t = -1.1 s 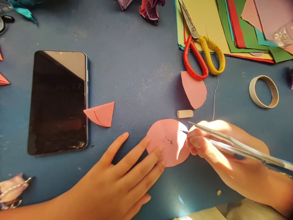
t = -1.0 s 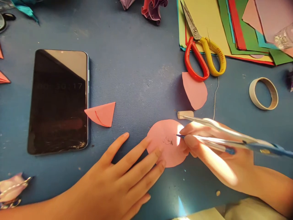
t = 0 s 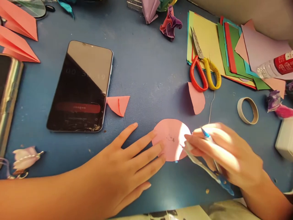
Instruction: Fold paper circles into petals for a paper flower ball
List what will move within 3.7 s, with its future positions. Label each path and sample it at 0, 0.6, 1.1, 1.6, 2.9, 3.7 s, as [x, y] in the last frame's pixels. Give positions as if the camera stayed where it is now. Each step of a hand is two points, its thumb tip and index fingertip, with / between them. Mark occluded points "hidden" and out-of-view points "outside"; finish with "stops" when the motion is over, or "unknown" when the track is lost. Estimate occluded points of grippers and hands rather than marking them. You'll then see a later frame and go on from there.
blue and silver drawing compass with pen: [213, 166] [192, 161] [215, 149] [249, 131] [206, 140] [205, 138]
small white eraser: [188, 145] hidden hidden [191, 116] stops
right hand: [197, 141]/[188, 134] [187, 149]/[174, 141] unknown

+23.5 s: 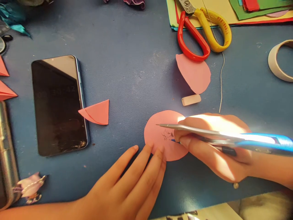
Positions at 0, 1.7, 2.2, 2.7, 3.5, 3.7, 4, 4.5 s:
blue and silver drawing compass with pen: [233, 140] hidden [243, 148] [249, 127] [244, 142] [225, 143] hidden hidden
left hand: [152, 188]/[166, 166] [149, 176]/[164, 161] [146, 180]/[165, 163] [148, 179]/[164, 162] [147, 178]/[163, 159] [147, 178]/[162, 160] [146, 176]/[162, 161] [145, 177]/[160, 163]

